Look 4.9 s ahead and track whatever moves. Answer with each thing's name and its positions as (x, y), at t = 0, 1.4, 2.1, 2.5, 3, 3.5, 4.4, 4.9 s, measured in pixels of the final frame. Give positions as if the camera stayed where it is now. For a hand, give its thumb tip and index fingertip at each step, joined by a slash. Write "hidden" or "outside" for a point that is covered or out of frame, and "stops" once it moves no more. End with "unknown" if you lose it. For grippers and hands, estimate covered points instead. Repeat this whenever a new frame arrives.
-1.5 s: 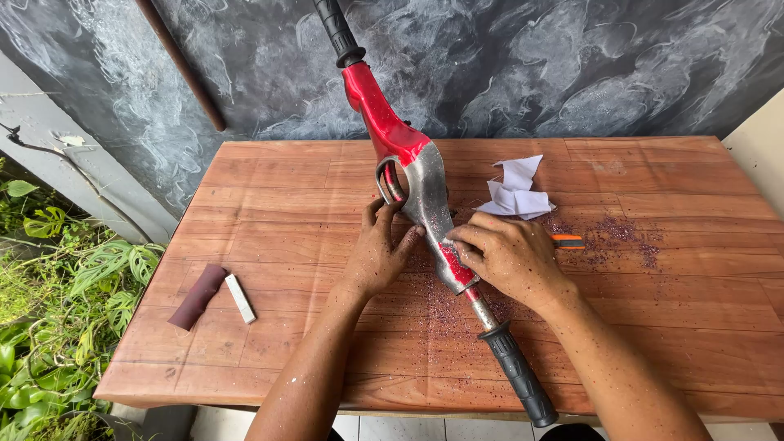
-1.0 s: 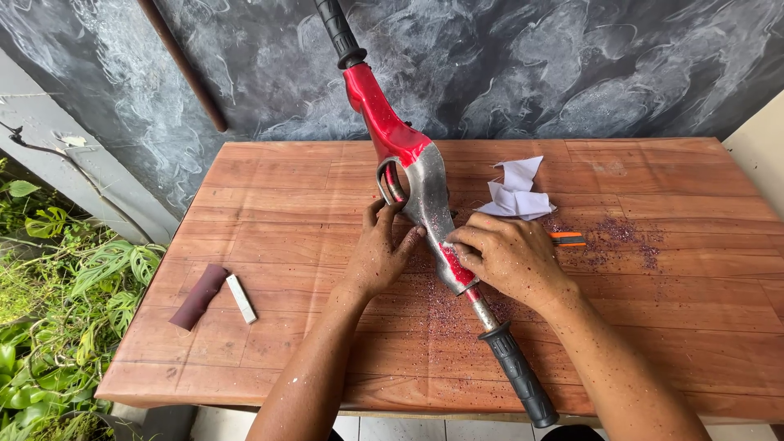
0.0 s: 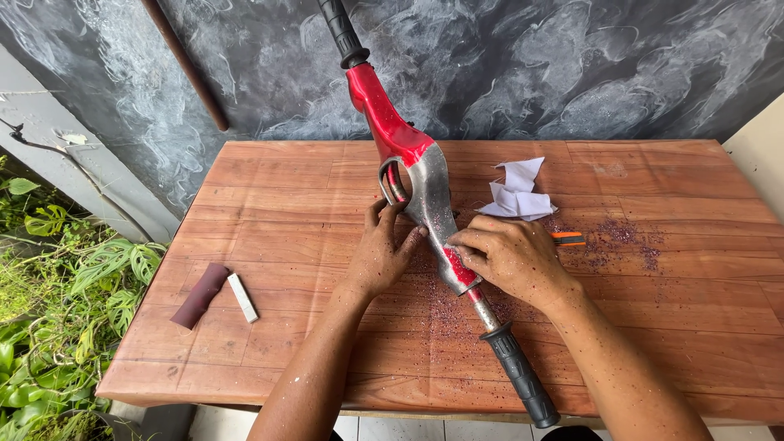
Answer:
orange and black utility knife: (561, 239) (571, 245) (574, 248) (570, 252) stops
left hand: (428, 226)/(406, 204) (435, 232)/(408, 205) (441, 234)/(408, 203) stops

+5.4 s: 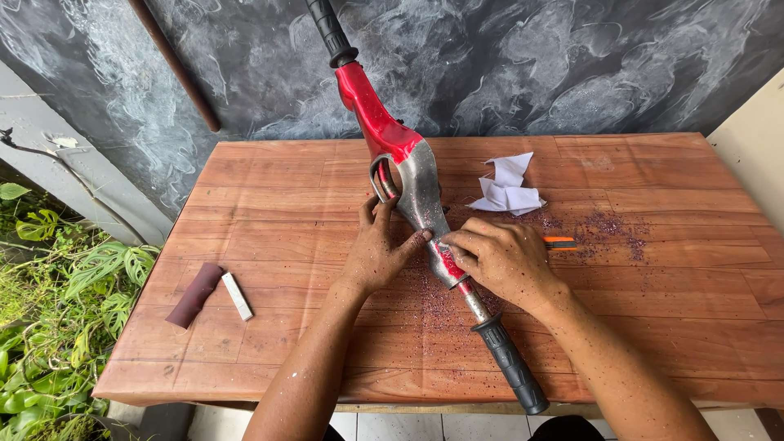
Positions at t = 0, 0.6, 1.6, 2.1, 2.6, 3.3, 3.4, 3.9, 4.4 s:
orange and black utility knife: (551, 243) (552, 242) (547, 239) (548, 238) (551, 237) (560, 246) (560, 248) (566, 250) (568, 245)
right hand: (454, 247)/(453, 246) (452, 247)/(453, 251) (448, 250)/(449, 247) (451, 252)/(449, 250) (453, 263)/(457, 261) (463, 248)/(457, 243) (463, 249)/(456, 245) (468, 252)/(461, 248) (471, 261)/(465, 258)

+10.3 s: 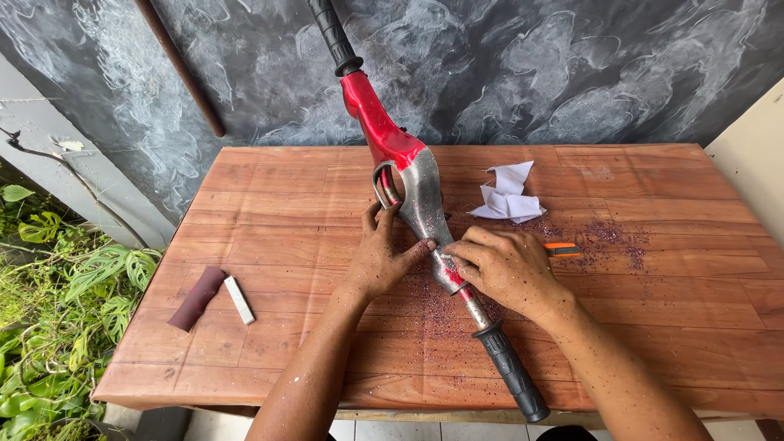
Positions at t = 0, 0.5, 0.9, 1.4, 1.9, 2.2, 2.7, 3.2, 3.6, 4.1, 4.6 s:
orange and black utility knife: (554, 249) (555, 247) (561, 250) (559, 251) (561, 251) (559, 248) (557, 250) (559, 252) (561, 255) (567, 253) (573, 253)
left hand: (437, 242)/(401, 206) (436, 242)/(402, 207) (437, 243)/(402, 207) (437, 242)/(402, 209) (437, 242)/(403, 208) (437, 243)/(402, 208) (437, 242)/(402, 206) (437, 243)/(402, 207) (437, 242)/(403, 207) (438, 244)/(402, 203) (452, 253)/(400, 190)
right hand: (455, 257)/(460, 261) (456, 260)/(458, 260) (460, 267)/(461, 269) (459, 276)/(469, 278) (462, 279)/(475, 281) (457, 268)/(467, 273) (459, 267)/(469, 272) (461, 275)/(472, 282) (459, 279)/(468, 282) (469, 264)/(467, 258) (476, 267)/(471, 266)

